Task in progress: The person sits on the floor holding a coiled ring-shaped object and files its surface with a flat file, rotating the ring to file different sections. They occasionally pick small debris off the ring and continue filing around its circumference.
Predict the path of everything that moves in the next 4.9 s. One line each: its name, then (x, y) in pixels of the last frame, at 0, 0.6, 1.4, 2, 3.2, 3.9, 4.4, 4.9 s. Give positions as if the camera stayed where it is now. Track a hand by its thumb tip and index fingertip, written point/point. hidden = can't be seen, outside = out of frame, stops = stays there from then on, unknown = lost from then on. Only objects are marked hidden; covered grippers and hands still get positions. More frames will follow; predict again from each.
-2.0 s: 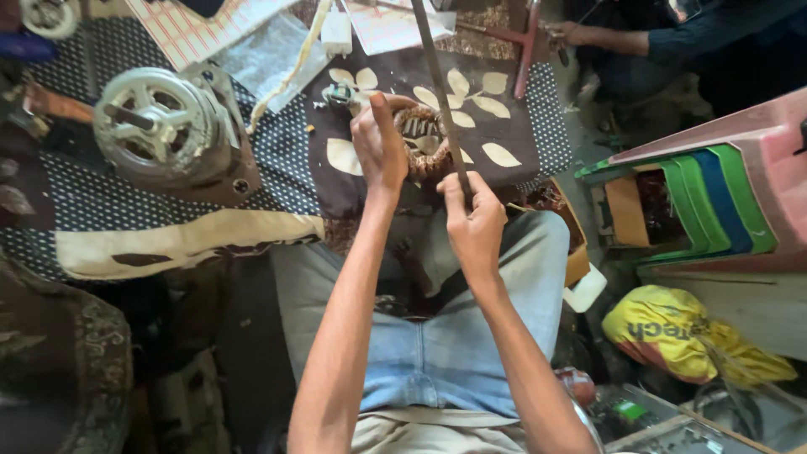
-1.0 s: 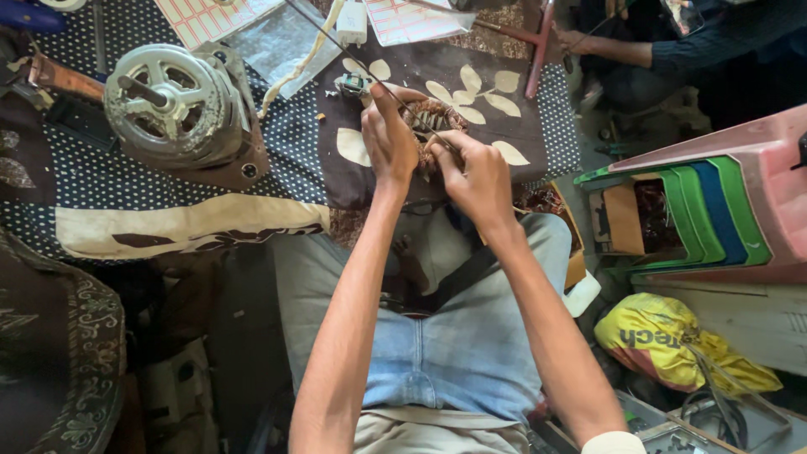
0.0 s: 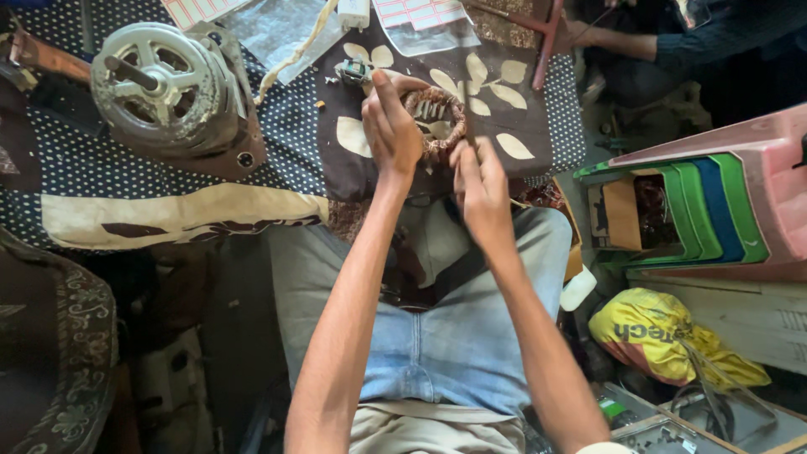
long flat metal blade: (463, 76) (421, 105) (423, 107) (431, 117) (430, 124) (431, 117) (422, 102) (432, 118)
copper-wound stator ring: (429, 121) (429, 124) (434, 128) (439, 134) (438, 131) (443, 133) stops
left hand: (375, 74)/(425, 90) (372, 84)/(411, 91) (376, 82)/(398, 88) (381, 82)/(401, 87) (384, 84)/(397, 85) (400, 94)/(381, 75) (406, 99)/(393, 82) (396, 93)/(402, 90)
right hand: (460, 150)/(454, 163) (442, 187)/(440, 204) (439, 188)/(436, 197) (443, 192)/(439, 203) (442, 184)/(440, 194) stops

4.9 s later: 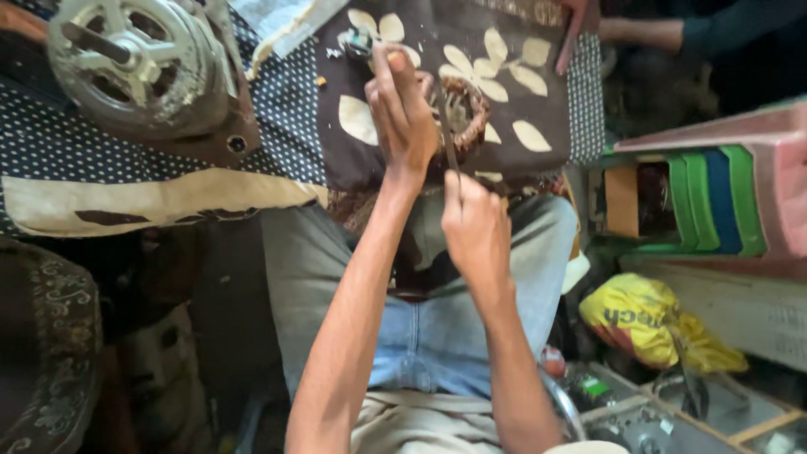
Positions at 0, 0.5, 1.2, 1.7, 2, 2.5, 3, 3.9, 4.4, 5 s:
long flat metal blade: (440, 96) (437, 84) (436, 93) (435, 116) (485, 86) (446, 68) (435, 73) (425, 71) (428, 63) (433, 83)
left hand: (402, 65)/(408, 61) (409, 78)/(386, 53) (403, 63)/(399, 52) (394, 60)/(394, 50) (385, 53)/(406, 65) (385, 54)/(404, 65) (385, 55)/(411, 51) (395, 53)/(406, 34) (396, 63)/(408, 40) (390, 57)/(408, 37)
right hand: (450, 168)/(448, 179) (453, 171)/(452, 188) (452, 171)/(451, 193) (448, 199)/(442, 211) (467, 172)/(454, 162) (441, 143)/(447, 136) (467, 166)/(456, 190) (448, 159)/(444, 175) (450, 162)/(446, 176) (456, 173)/(454, 188)

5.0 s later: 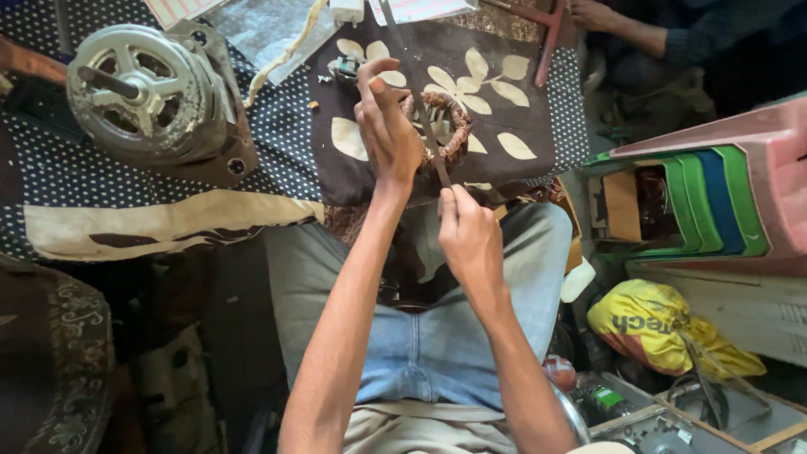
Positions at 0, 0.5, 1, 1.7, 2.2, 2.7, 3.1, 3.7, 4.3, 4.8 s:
long flat metal blade: (419, 103) (409, 94) (416, 97) (471, 114) (424, 88) (418, 95) (401, 86) (420, 99) (418, 98) (416, 89)
right hand: (445, 186)/(445, 201) (435, 175)/(438, 189) (435, 180)/(437, 193) (465, 203)/(452, 198) (428, 159)/(434, 150) (457, 182)/(449, 201) (443, 174)/(444, 188) (436, 181)/(434, 197) stops

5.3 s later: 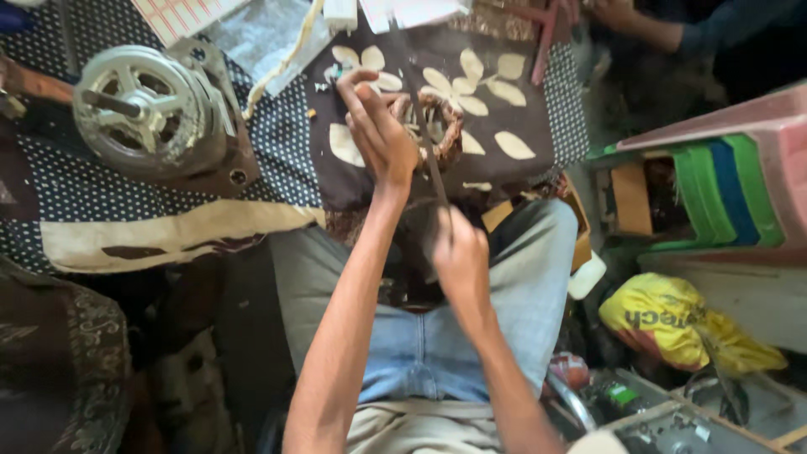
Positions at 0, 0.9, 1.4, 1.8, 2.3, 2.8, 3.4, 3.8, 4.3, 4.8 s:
long flat metal blade: (421, 126) (422, 100) (411, 86) (423, 101) (408, 103) (401, 85) (408, 90) (398, 81) (408, 103) (398, 85)
right hand: (445, 205)/(441, 215) (432, 171)/(437, 162) (429, 159)/(431, 150) (459, 178)/(443, 201) (445, 186)/(443, 203) (435, 175)/(439, 189) stops

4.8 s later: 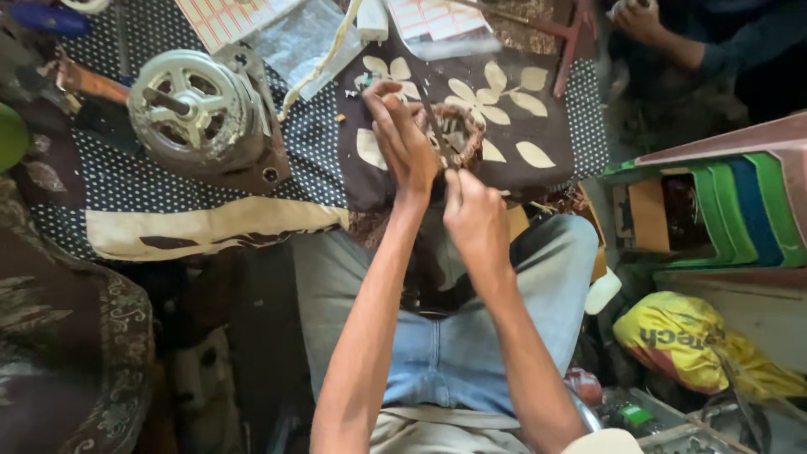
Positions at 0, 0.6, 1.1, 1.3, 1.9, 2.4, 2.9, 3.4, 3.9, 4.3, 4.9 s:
long flat metal blade: (422, 96) (420, 79) (375, 100) (367, 99) (435, 98) (410, 99) (447, 93) (464, 96) (434, 119) (435, 125) (435, 111)
right hand: (454, 186)/(457, 199) (453, 161)/(453, 150) (453, 160)/(454, 148) (452, 158)/(450, 143) (447, 173)/(453, 161) (444, 168)/(451, 158) (449, 172)/(454, 162) (469, 179)/(460, 187) (463, 195)/(460, 219) (462, 197)/(460, 208) (456, 189)/(456, 207)

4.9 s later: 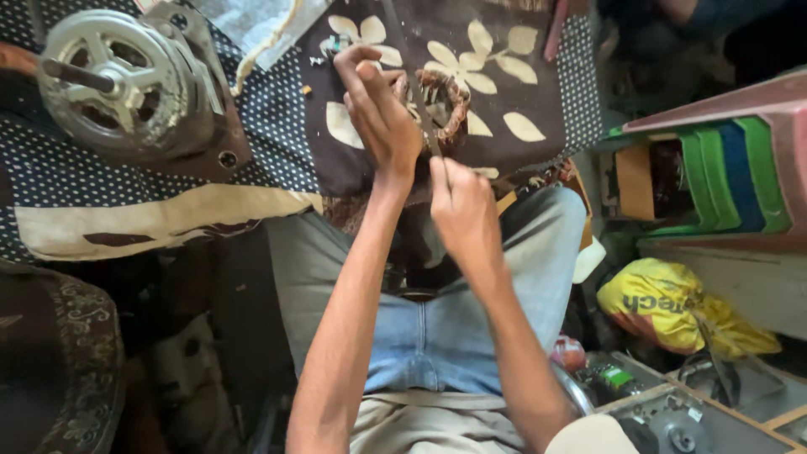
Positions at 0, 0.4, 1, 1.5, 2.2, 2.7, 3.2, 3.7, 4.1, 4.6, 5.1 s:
long flat metal blade: (411, 76) (422, 103) (414, 78) (424, 101) (429, 136) (492, 13) (423, 3) outside outside outside outside
copper-wound stator ring: (431, 108) (427, 108) (428, 109) (432, 106) (425, 103) (416, 98) (402, 106) (400, 101) (401, 97) (403, 96) (407, 100)
left hand: (364, 67)/(377, 58) (359, 65)/(372, 57) (360, 67)/(373, 61) (364, 61)/(377, 59) (359, 60)/(371, 57) (405, 128)/(405, 111) (388, 133)/(388, 122) (396, 134)/(395, 122) (397, 134)/(392, 119) (393, 144)/(393, 132) (399, 142)/(396, 128)
right hand: (437, 163)/(437, 182) (435, 171)/(432, 189) (434, 172)/(431, 183) (441, 178)/(436, 183) (447, 211)/(441, 217) (462, 102)/(454, 100) (412, 96)/(422, 85) (413, 88)/(420, 78) (418, 88)/(423, 78) (425, 87)/(429, 78) (427, 88)/(431, 78)

